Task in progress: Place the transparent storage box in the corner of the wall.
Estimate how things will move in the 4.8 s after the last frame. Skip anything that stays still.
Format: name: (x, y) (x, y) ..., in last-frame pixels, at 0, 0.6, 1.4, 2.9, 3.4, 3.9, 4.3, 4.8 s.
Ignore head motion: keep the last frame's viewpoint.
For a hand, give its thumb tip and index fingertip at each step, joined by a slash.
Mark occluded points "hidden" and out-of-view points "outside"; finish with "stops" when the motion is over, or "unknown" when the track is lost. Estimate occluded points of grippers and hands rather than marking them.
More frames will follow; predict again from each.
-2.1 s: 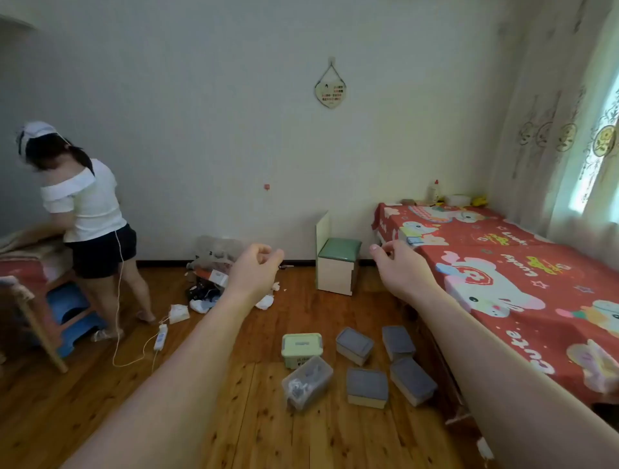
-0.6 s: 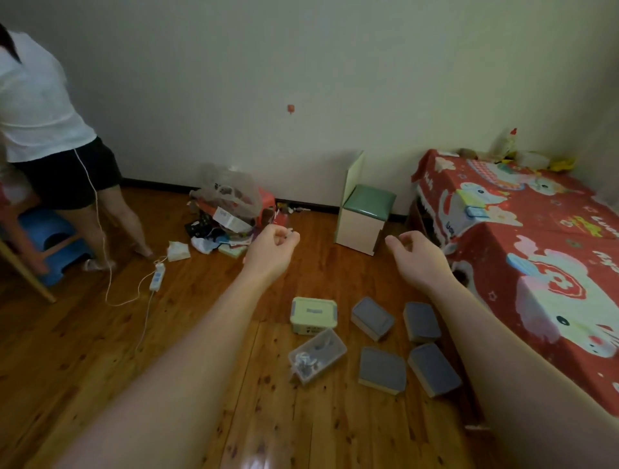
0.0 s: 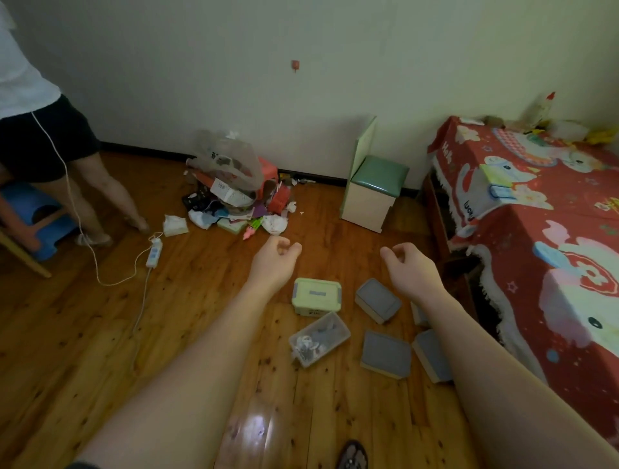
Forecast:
transparent storage box: (319, 338) (319, 338) (319, 338) (319, 338) (319, 341) (319, 341) (319, 330) (324, 293)
left hand: (297, 241)/(290, 239) (332, 222)/(325, 226) (309, 245)/(306, 249) (304, 326)/(289, 333) (299, 341)/(287, 343) (297, 341)/(289, 340) (297, 328)/(286, 322) (298, 288)/(289, 284)
right hand: (383, 245)/(395, 243) (392, 214)/(397, 216) (356, 227)/(362, 231) (337, 310)/(342, 313) (333, 324)/(338, 319) (335, 326)/(340, 322) (338, 317)/(342, 305) (345, 282)/(350, 271)

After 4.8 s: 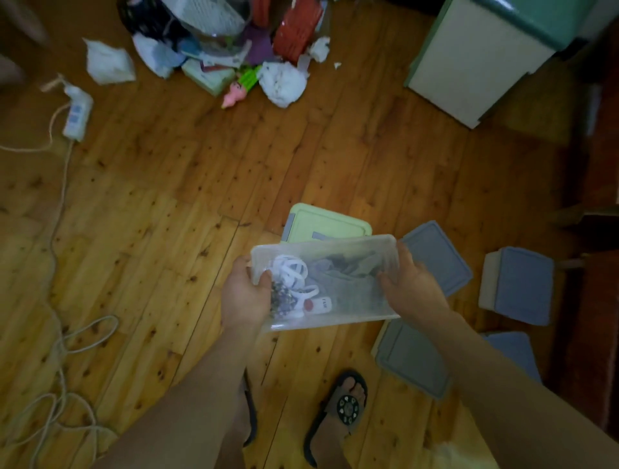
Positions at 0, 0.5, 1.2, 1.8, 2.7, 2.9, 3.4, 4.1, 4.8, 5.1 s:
transparent storage box: (326, 282) (384, 213) hidden hidden hidden hidden hidden hidden hidden hidden
left hand: (266, 269)/(250, 253) (284, 175)/(269, 151) unknown
right hand: (380, 269)/(398, 240) (469, 200)/(508, 161) unknown

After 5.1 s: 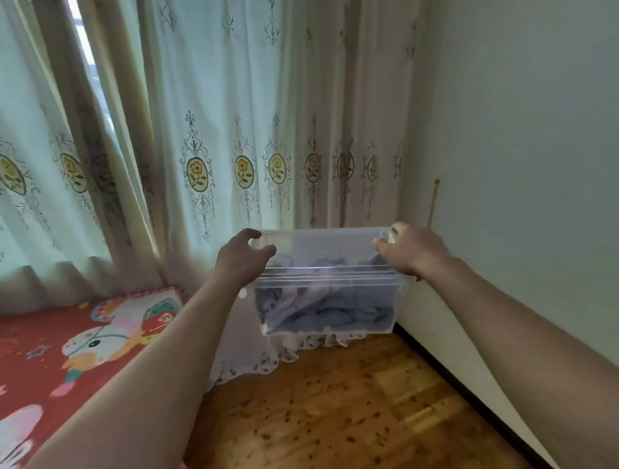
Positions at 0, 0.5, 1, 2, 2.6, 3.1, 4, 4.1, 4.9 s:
transparent storage box: (327, 280) (359, 259) (364, 231) (401, 220) (400, 220) (391, 214) (412, 226) (413, 229) (408, 252)
left hand: (273, 245)/(262, 233) (318, 227)/(309, 218) (334, 201)/(327, 192) (379, 200)/(371, 193) (382, 202)/(376, 197) (378, 198)/(374, 194) (402, 216)/(399, 211) (403, 219)/(401, 214) (401, 245)/(400, 241)
right hand: (376, 237)/(393, 224) (403, 228)/(422, 225) (405, 206)/(427, 206) (429, 202)/(450, 199) (424, 205)/(443, 203) (411, 202)/(429, 202) (430, 220)/(446, 220) (430, 223)/(446, 223) (422, 251)/(436, 253)

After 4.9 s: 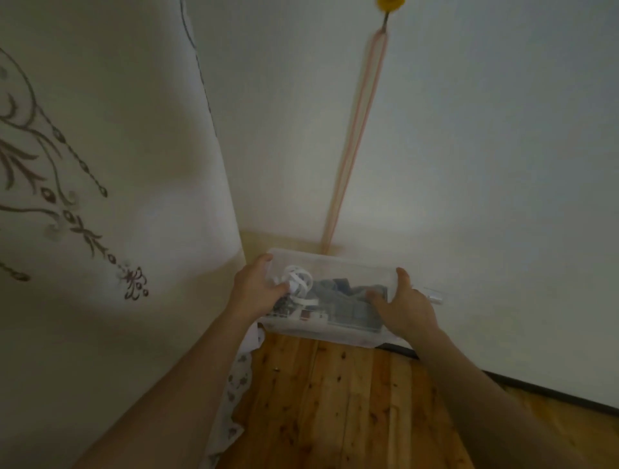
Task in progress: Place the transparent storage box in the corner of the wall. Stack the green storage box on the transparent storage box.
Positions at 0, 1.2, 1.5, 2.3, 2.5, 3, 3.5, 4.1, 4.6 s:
transparent storage box: (326, 298) (305, 353) stops
left hand: (292, 283)/(271, 255) (287, 336)/(276, 316) (287, 339)/(277, 320) (286, 342)/(279, 321) (286, 340)/(278, 320) (286, 339)/(278, 318) (284, 335)/(271, 315) (288, 320)/(274, 303) (287, 279)/(269, 259)
right hand: (368, 288)/(396, 269) (326, 346)/(346, 331) (322, 350)/(340, 336) (316, 354)/(332, 339) (316, 353)/(332, 338) (317, 353)/(333, 338) (320, 350)/(336, 338) (331, 330)/(346, 319) (356, 282)/(376, 263)

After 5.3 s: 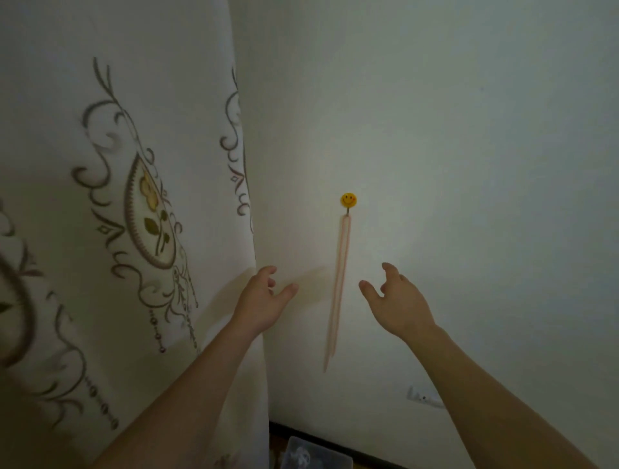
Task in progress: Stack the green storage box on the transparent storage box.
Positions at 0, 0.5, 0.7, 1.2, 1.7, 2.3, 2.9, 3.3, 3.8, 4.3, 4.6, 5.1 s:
left hand: (296, 283)/(276, 267) (288, 260)/(261, 242) (283, 285)/(251, 265) outside unknown
right hand: (363, 279)/(386, 262) (361, 256)/(375, 243) (349, 267)/(355, 250) (266, 370)/(265, 315) unknown

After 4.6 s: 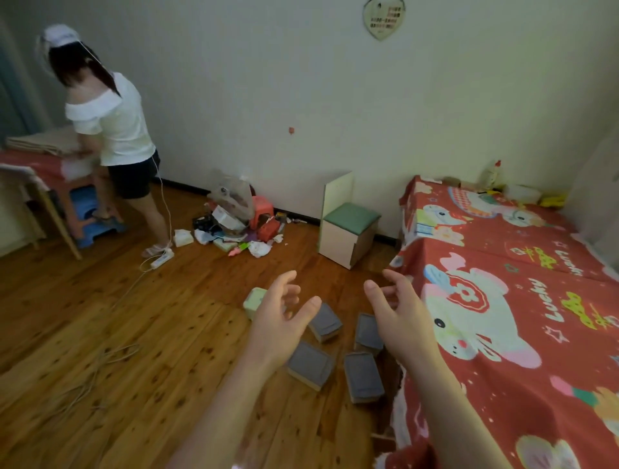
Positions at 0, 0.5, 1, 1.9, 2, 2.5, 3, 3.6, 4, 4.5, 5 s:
left hand: (317, 296)/(297, 268) (298, 234)/(282, 217) (284, 211)/(269, 197) (234, 184)/(230, 177) (235, 186)/(232, 179) (252, 197)/(247, 192) (254, 219)/(250, 216) (256, 257)/(252, 253) (257, 284)/(254, 281) (257, 296)/(253, 290) (255, 301)/(251, 289)
right hand: (370, 281)/(384, 266) (333, 229)/(344, 224) (312, 206)/(322, 204) (262, 185)/(275, 185) (264, 188)/(276, 188) (278, 202)/(288, 204) (281, 225)/(290, 228) (279, 265)/(286, 269) (279, 291)/(288, 293) (276, 301)/(289, 300) (276, 304)/(291, 298)

